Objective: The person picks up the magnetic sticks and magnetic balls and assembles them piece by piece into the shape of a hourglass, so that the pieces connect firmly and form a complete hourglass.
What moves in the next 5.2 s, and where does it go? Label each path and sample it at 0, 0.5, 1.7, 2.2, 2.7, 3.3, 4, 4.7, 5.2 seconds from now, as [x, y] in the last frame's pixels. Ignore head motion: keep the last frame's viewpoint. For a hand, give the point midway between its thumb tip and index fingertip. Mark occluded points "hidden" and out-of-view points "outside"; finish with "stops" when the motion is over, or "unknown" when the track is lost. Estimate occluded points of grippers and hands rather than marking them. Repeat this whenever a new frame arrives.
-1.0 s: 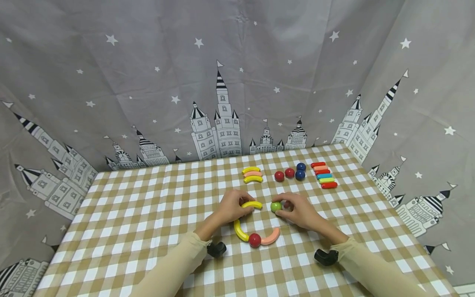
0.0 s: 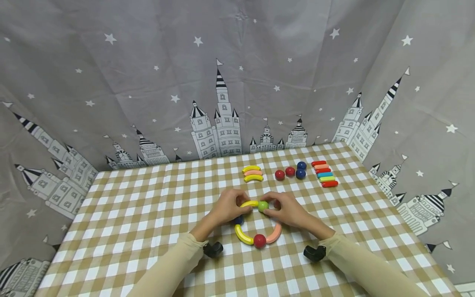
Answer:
green magnetic ball: [263, 206] [257, 205] [254, 204] stops
right hand: [252, 205] [247, 206] [262, 215] [263, 208] [260, 204] [258, 206] [252, 205] [251, 203] [258, 210]

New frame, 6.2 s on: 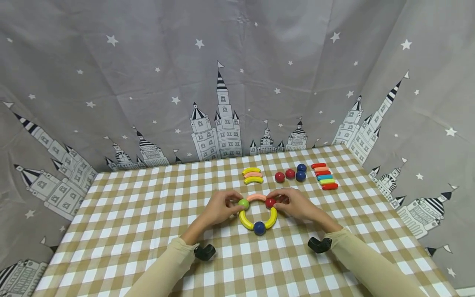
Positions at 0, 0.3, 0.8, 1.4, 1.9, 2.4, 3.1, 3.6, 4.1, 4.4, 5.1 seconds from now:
red straight magnetic stick: [330, 186] [330, 186] [330, 186] [330, 186] [330, 187] [328, 187] [326, 190] [323, 192] [313, 189] [305, 188] [278, 187]
right hand: [261, 202] [260, 198] [270, 194] [308, 184] [317, 183] [317, 186] [313, 190] [311, 191] [301, 189] [293, 187] [269, 185]

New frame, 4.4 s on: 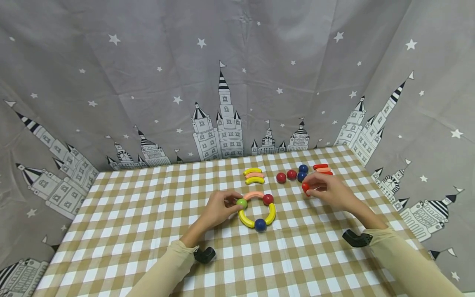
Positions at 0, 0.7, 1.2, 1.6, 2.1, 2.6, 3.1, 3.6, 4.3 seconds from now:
red straight magnetic stick: [307, 189] [280, 188] [270, 190] [268, 190] [266, 185] stops
right hand: [295, 188] [271, 186] [262, 187] [259, 190] [256, 184] [256, 184] [280, 184] [310, 183] [319, 182]

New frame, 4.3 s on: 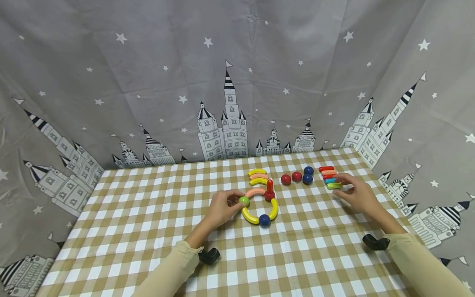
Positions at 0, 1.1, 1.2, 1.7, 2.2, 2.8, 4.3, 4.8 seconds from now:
light green straight magnetic stick: [334, 186] [335, 188] [335, 187] [334, 189] [333, 190] [323, 192] [268, 212] [267, 212]
right hand: [325, 184] [323, 188] [323, 188] [323, 189] [321, 189] [312, 191] [259, 210] [258, 211]

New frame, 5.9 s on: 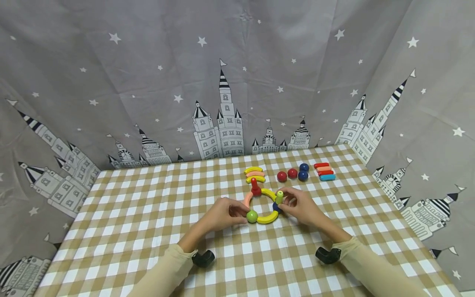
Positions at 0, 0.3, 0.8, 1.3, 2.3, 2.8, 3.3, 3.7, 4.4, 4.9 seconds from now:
green magnetic ball: [252, 216] [257, 221] [257, 221] [259, 224] [272, 226] stops
red straight magnetic stick: [255, 185] [252, 189] [252, 189] [251, 190] [252, 198] stops
left hand: [240, 216] [243, 218] [243, 192] [245, 192] [244, 202] stops
right hand: [268, 201] [269, 200] [270, 204] [269, 203] [269, 196] [277, 194] [304, 182] [315, 175] [316, 177] [315, 181]

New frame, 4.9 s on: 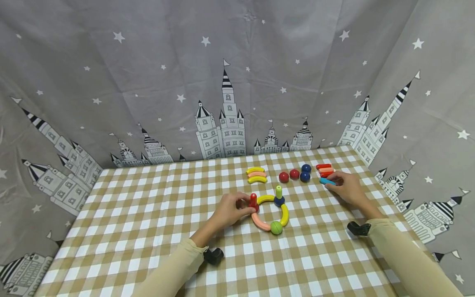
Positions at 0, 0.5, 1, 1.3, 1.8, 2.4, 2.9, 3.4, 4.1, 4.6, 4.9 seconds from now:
light blue straight magnetic stick: [328, 181] [328, 182] [326, 184] [323, 186] [314, 190] [298, 201] [284, 212] [277, 220] stops
right hand: [317, 182] [316, 182] [314, 182] [311, 185] [303, 190] [288, 201] [274, 210] [267, 218] [267, 218] [267, 218] [270, 215]

